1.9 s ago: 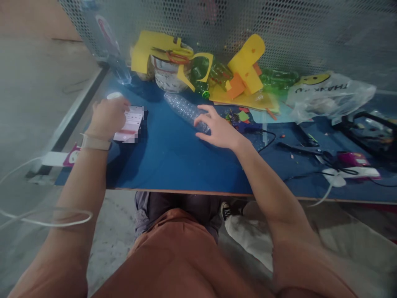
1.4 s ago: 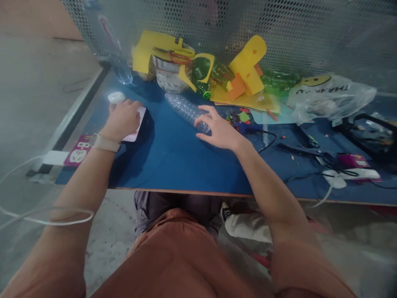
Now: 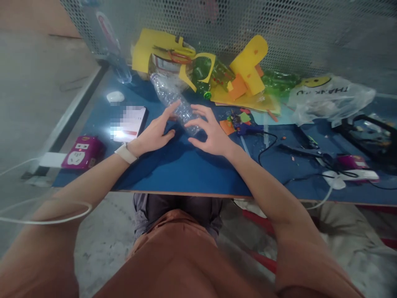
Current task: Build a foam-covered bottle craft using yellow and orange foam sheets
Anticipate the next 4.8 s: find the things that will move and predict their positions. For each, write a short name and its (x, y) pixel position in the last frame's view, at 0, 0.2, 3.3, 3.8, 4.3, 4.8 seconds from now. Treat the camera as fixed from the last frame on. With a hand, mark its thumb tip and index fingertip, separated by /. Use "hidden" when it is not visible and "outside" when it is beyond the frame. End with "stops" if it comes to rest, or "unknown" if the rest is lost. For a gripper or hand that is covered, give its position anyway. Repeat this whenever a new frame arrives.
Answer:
clear empty plastic bottle: (176, 103) (176, 100) (182, 88) stops
large yellow foam sheet: (243, 100) (243, 100) (228, 94) (224, 92) (233, 87) (232, 87)
left hand: (173, 132)/(180, 101) (170, 133)/(182, 100) (173, 129)/(184, 108) stops
right hand: (189, 139)/(183, 127) (189, 140)/(183, 130) (243, 106)/(244, 107) (238, 107)/(239, 107) (244, 98)/(242, 100) (241, 98)/(242, 98)

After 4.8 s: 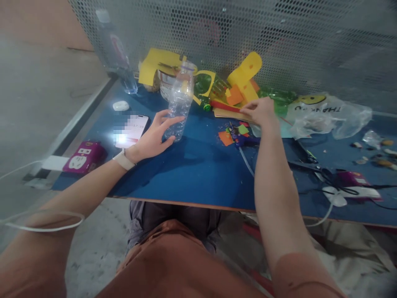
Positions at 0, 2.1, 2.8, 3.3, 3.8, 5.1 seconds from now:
clear empty plastic bottle: (181, 101) (176, 100) (186, 94) (161, 87) hidden (154, 80)
large yellow foam sheet: (231, 101) hidden (197, 121) (190, 114) (188, 114) (187, 117)
left hand: (172, 137)/(182, 118) (175, 140)/(185, 117) (177, 140)/(185, 126) (169, 122)/(169, 103) unknown

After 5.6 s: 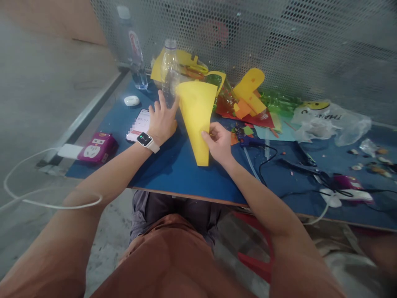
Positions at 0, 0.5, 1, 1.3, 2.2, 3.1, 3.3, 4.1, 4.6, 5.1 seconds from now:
large yellow foam sheet: (198, 114) (201, 111) (205, 109) (206, 109) (202, 123) (207, 117) (210, 116) (201, 118) stops
left hand: (179, 124)/(178, 95) (186, 127)/(191, 117) (194, 143)/(204, 111) (201, 145)/(204, 108) (199, 127)/(197, 110) (200, 131)/(194, 108) (198, 128)/(196, 110) (193, 118)/(186, 109) stops
right hand: (199, 132)/(204, 133) (201, 130)/(205, 132) (205, 131)/(207, 131) (204, 138)/(199, 129) (209, 128)/(228, 110) (212, 125)/(210, 125) (214, 123)/(212, 127) (209, 124)/(207, 124) stops

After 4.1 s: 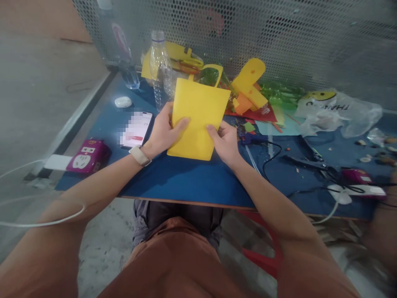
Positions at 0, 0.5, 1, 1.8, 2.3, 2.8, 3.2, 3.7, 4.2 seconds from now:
large yellow foam sheet: (198, 118) (196, 118) (196, 118) (198, 117) (201, 116) (201, 118) (204, 115) (209, 111) (211, 107)
left hand: (189, 119)/(181, 109) (189, 119)/(180, 109) (189, 119)/(180, 109) (189, 117)/(182, 114) (183, 109)/(173, 122) (184, 107)/(172, 125) (190, 114)/(174, 132) (192, 117)/(172, 133) (193, 119)/(171, 133)
right hand: (207, 124)/(204, 123) (207, 124)/(203, 124) (206, 124)/(203, 124) (208, 123)/(205, 123) (210, 122)/(207, 120) (211, 122)/(208, 120) (214, 120)/(209, 116) (218, 118)/(214, 116) (223, 116)/(217, 115)

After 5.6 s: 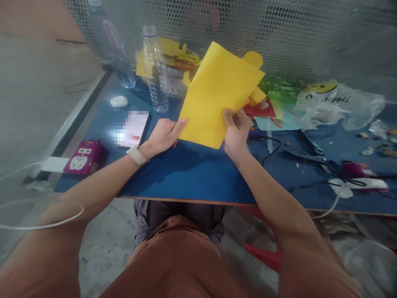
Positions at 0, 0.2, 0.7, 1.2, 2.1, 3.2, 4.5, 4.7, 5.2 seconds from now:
large yellow foam sheet: (215, 96) (214, 97) (209, 102) (201, 110) (189, 128) (187, 132) (193, 118) (196, 124) (195, 129)
right hand: (227, 110)/(221, 110) (225, 110)/(220, 109) (221, 111)/(214, 110) (211, 116)/(207, 115) (202, 124)/(198, 124) (199, 127)/(196, 129) (210, 116)/(212, 131) (214, 113)/(219, 129) (219, 98)/(222, 96)

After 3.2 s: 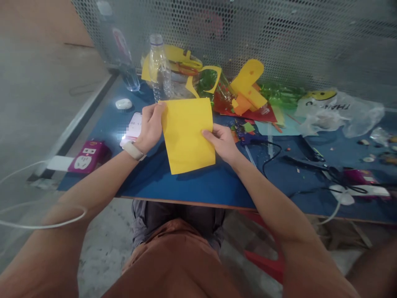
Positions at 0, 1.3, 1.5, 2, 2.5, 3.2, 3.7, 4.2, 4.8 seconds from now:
large yellow foam sheet: (189, 135) (196, 122) (198, 127) (197, 132) (197, 143) (199, 147) (198, 145) (190, 128) (195, 119)
scissors with red and yellow handles: (185, 65) (185, 65) (185, 65) (185, 65) (185, 65) (189, 32) outside (233, 101) (230, 116)
left hand: (166, 94)/(154, 120) (180, 107)/(164, 126) (184, 114)/(170, 131) (186, 124)/(178, 135) (186, 133)/(182, 129) (187, 135)/(183, 132) (186, 134)/(184, 132) (176, 116)/(176, 119) (179, 104)/(175, 111)
right hand: (201, 130)/(198, 132) (212, 120)/(213, 134) (215, 117)/(220, 133) (221, 102)/(224, 101) (189, 70)/(185, 66) (179, 79)/(183, 68) outside/(204, 2) (245, 97)/(235, 108) (210, 118)/(223, 119)

